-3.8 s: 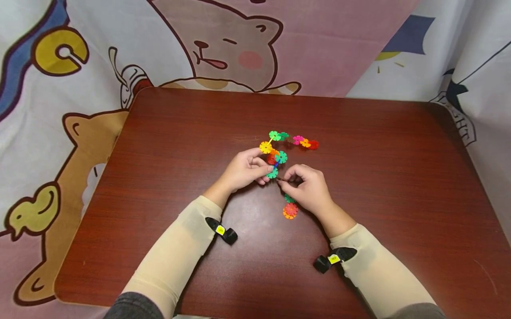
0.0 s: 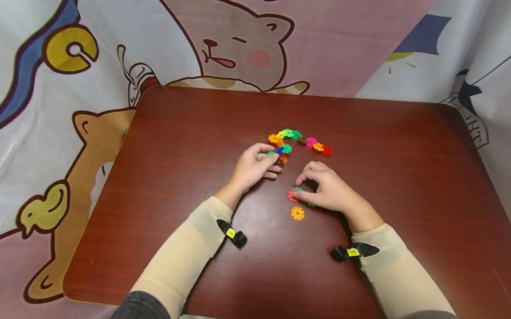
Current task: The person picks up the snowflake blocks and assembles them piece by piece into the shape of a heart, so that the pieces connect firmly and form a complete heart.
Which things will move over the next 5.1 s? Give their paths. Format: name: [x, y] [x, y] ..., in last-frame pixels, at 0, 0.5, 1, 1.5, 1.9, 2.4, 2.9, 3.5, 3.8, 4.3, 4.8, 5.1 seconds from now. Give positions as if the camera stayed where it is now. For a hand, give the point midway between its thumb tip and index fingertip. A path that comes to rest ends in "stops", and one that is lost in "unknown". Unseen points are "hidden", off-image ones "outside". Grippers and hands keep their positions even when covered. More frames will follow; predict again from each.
brown snowflake block: [279, 162] [283, 166] [284, 167] [286, 166] [286, 166] [286, 168] [283, 171] [285, 170] [286, 170] [281, 168] hidden hidden
red snowflake block: [292, 195] [300, 180] [299, 170] [292, 175] [292, 174] [291, 176] [291, 177] [291, 178] [294, 177] [287, 175] [282, 174] [282, 174]
left hand: [283, 153] [285, 156] [285, 158] [285, 158] [285, 158] [287, 159] [290, 162] [291, 164] [292, 167] [288, 163] [284, 161] [284, 161]
right hand: [301, 192] [301, 184] [304, 170] [298, 176] [296, 174] [296, 179] [296, 181] [295, 181] [296, 180] [298, 176] [302, 188] [304, 188]

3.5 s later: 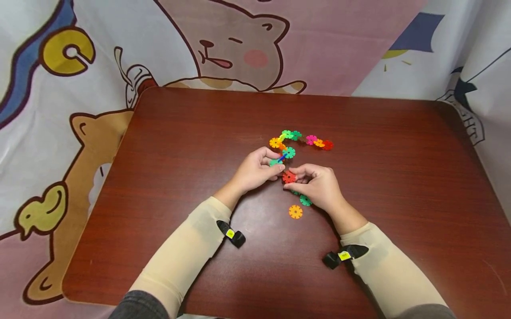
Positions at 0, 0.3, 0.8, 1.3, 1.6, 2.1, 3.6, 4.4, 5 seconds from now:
red snowflake block: [288, 177] [291, 176] [284, 174] [280, 173] stops
green snowflake block: [295, 191] [295, 191] [295, 191] [297, 186] [297, 187] [293, 178] [288, 170] [283, 172] [284, 173]
right hand: [293, 180] [293, 179] [295, 175] [300, 187] [302, 187] [299, 179] [303, 170] [315, 194] [314, 186]

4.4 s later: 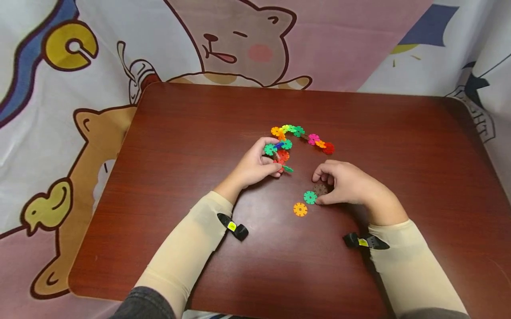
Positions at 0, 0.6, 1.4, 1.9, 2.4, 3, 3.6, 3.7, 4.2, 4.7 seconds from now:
brown snowflake block: [320, 189] [316, 182] [300, 172] [299, 174] [297, 176] [298, 171] [297, 169] stops
green snowflake block: [310, 198] [310, 198] [310, 198] [310, 198] [310, 198] [310, 198] [308, 195] [307, 192] [307, 181] [308, 174]
orange snowflake block: [300, 209] [300, 209] [300, 209] [300, 209] [300, 209] [300, 209] [299, 206] [297, 203] [295, 198] [295, 198]
left hand: [287, 155] [289, 156] [288, 155] [288, 156] [291, 159] [289, 155] [286, 151] [287, 151] [280, 144] [285, 148]
right hand: [321, 191] [319, 184] [308, 170] [306, 172] [305, 173] [309, 175] [308, 197] [308, 196] [311, 185] [315, 178]

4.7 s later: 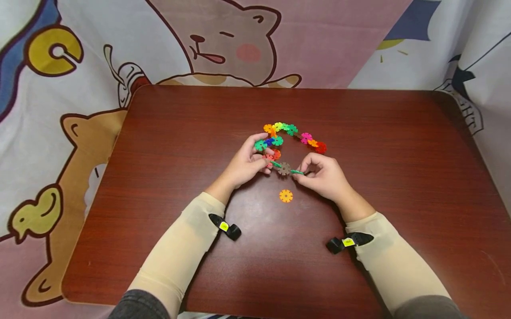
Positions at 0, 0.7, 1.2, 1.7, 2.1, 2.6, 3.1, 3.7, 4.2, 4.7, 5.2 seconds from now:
red snowflake block: [268, 160] [270, 161] [270, 162] [270, 163] [268, 163] [268, 165] [269, 161] [266, 156] [269, 154] [264, 152] [262, 151]
green snowflake block: [276, 165] [280, 166] [280, 168] [280, 168] [278, 167] [279, 168] [279, 164] [276, 163] [277, 160] [271, 154] [269, 154]
brown snowflake block: [284, 169] [286, 172] [285, 172] [285, 173] [284, 171] [285, 172] [285, 167] [281, 169] [281, 167] [276, 161] [274, 160]
green snowflake block: [297, 172] [296, 173] [294, 173] [294, 174] [293, 173] [292, 171] [295, 169] [287, 171] [288, 173] [283, 167] [281, 166]
orange snowflake block: [286, 196] [286, 196] [286, 196] [286, 196] [286, 196] [286, 196] [286, 196] [285, 195] [288, 184] stops
left hand: [275, 147] [279, 154] [279, 155] [280, 157] [280, 157] [280, 159] [279, 153] [275, 144] [286, 153] [283, 160] [281, 159]
right hand: [305, 176] [304, 177] [302, 178] [300, 178] [301, 177] [301, 176] [300, 172] [293, 194] [288, 185] stops

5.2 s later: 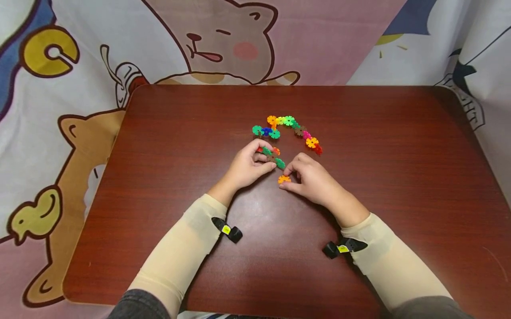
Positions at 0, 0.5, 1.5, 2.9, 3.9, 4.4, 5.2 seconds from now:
red snowflake block: [260, 150] [261, 150] [261, 149] [259, 147] [257, 146] [253, 144] [250, 143]
orange snowflake block: [284, 180] [284, 178] [286, 176] [288, 167] [288, 171] [285, 169] [283, 166]
right hand: [289, 183] [289, 181] [291, 177] [295, 164] [292, 164] [290, 163] [289, 160]

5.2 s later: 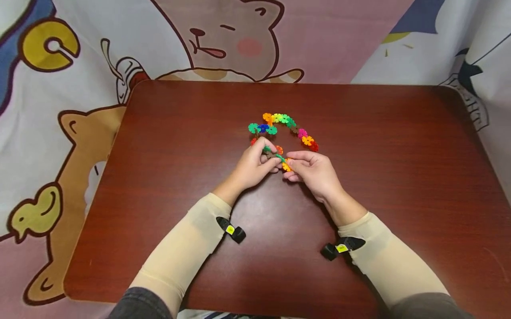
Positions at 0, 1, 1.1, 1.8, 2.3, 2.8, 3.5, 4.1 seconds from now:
green snowflake block: [267, 150] [266, 148] [265, 148] [258, 142] [254, 141] [248, 139] [256, 143] [252, 149]
brown snowflake block: [272, 155] [272, 154] [271, 153] [264, 149] [261, 148] [253, 143] [259, 152] [256, 156]
green snowflake block: [280, 158] [280, 158] [279, 157] [273, 152] [266, 148] [259, 144] [267, 154] [263, 157]
orange snowflake block: [287, 165] [286, 163] [287, 163] [280, 159] [278, 156] [269, 151] [274, 162] [273, 165]
red snowflake block: [279, 151] [279, 151] [279, 151] [279, 151] [288, 171] [296, 173] [293, 176] [293, 179]
left hand: [283, 156] [283, 155] [283, 154] [273, 145] [271, 142] [269, 136] [267, 139] [262, 143]
right hand: [292, 159] [293, 159] [297, 156] [287, 163] [298, 168] [297, 171] [297, 163] [287, 174]

